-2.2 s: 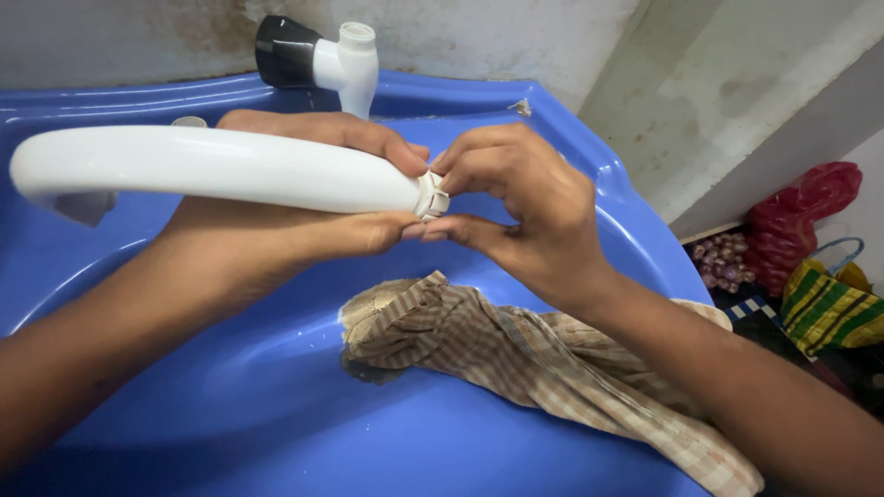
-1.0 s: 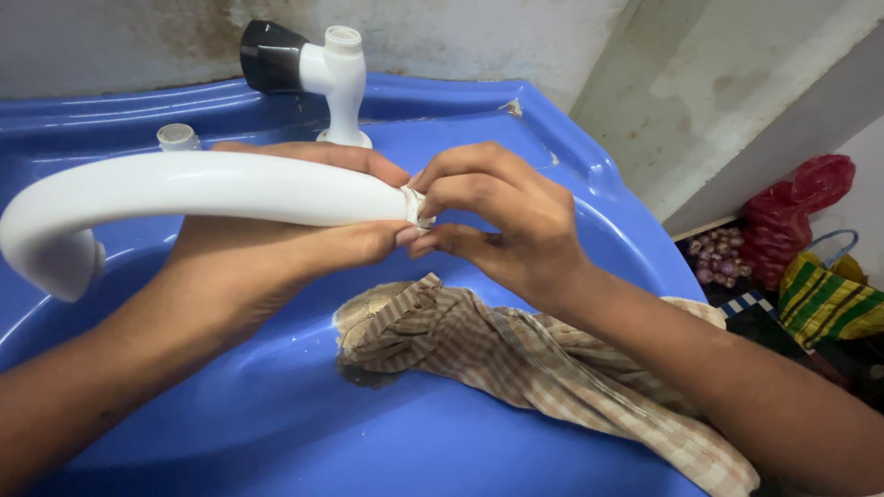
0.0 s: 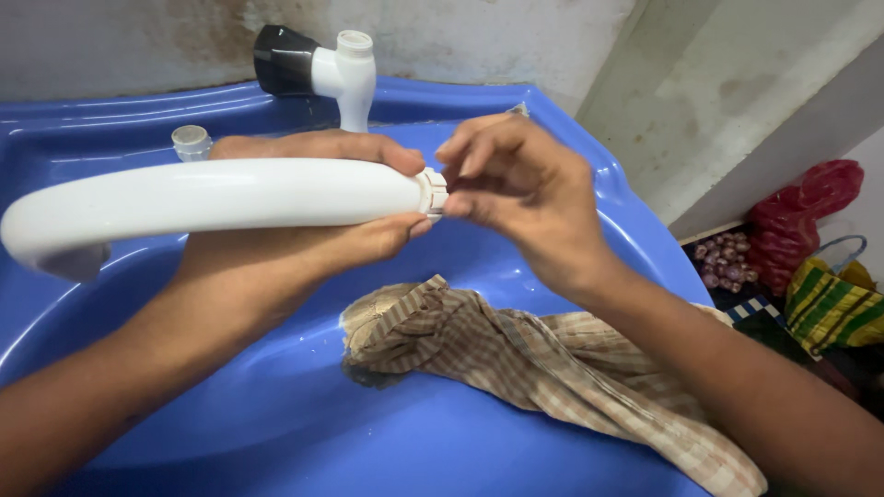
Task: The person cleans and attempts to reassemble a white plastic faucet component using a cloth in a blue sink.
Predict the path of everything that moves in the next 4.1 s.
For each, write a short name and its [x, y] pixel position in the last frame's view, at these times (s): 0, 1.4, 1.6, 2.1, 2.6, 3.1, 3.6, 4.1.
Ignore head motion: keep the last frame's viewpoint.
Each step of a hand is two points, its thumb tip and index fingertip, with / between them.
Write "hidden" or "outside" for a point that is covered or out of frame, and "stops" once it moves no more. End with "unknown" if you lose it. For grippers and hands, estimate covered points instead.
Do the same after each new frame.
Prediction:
white curved plastic faucet spout: [218, 193] [227, 191] [226, 191] [221, 195] [207, 234] [200, 318] [197, 318] [206, 337]
left hand: [405, 227]/[416, 171] [406, 228]/[417, 168] [410, 233]/[423, 179] [402, 238]/[413, 191] [416, 234]/[425, 179] [417, 258]/[424, 201] [418, 252]/[421, 195] [428, 249]/[431, 192]
right hand: [450, 205]/[469, 177] [429, 240]/[453, 183] [430, 245]/[453, 196] [423, 243]/[443, 218] [452, 220]/[437, 146] [433, 233]/[407, 143] [434, 234]/[407, 145] [438, 224]/[412, 150]

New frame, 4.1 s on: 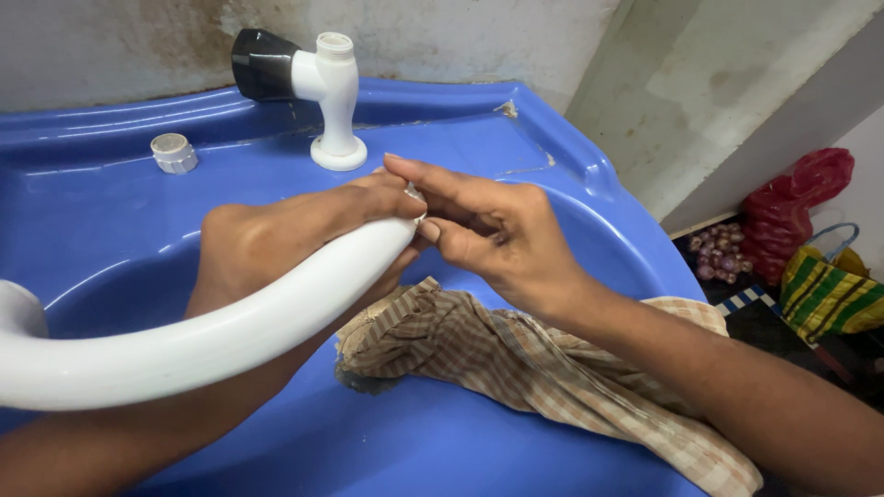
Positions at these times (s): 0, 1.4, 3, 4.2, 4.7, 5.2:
white curved plastic faucet spout: [193, 353] [205, 361] [245, 376] [231, 347] [244, 338] [234, 325]
right hand: [427, 232]/[399, 159] [429, 225]/[400, 170] [420, 228]/[403, 187] [873, 37]/outside [473, 165]/[459, 138] [433, 214]/[406, 169]

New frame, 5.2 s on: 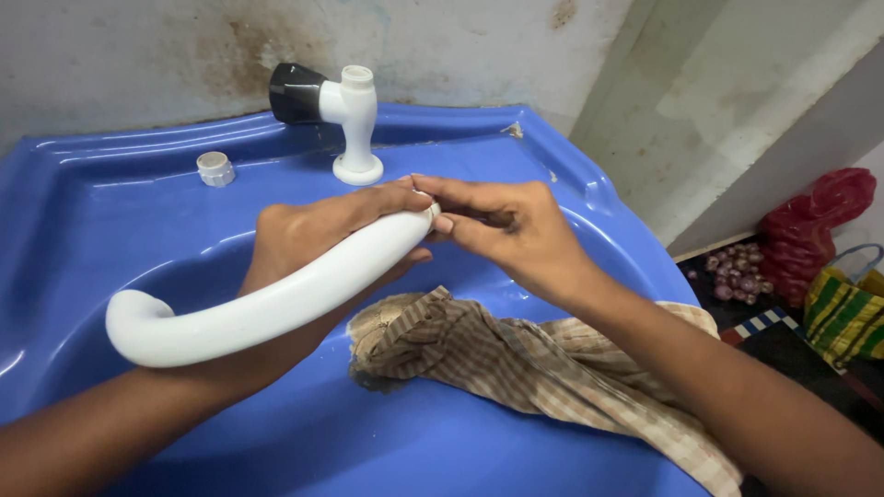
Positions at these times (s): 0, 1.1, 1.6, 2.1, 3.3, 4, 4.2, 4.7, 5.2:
white curved plastic faucet spout: [269, 313] [265, 352] [260, 357] [281, 371] [266, 349] [275, 363] [264, 337] [256, 307] [231, 293]
left hand: [422, 257]/[423, 200] [417, 269]/[428, 214] [421, 273]/[429, 212] [406, 271]/[422, 210] [405, 269]/[425, 211] [405, 274]/[422, 210] [397, 256]/[420, 205] [399, 250]/[413, 204] [392, 271]/[416, 249]
right hand: [443, 221]/[419, 181] [445, 220]/[426, 198] [443, 230]/[421, 198] [436, 238]/[422, 206] [435, 229]/[416, 195] [434, 221]/[415, 203] [447, 199]/[420, 188] [437, 210]/[410, 174] [438, 249]/[403, 189]

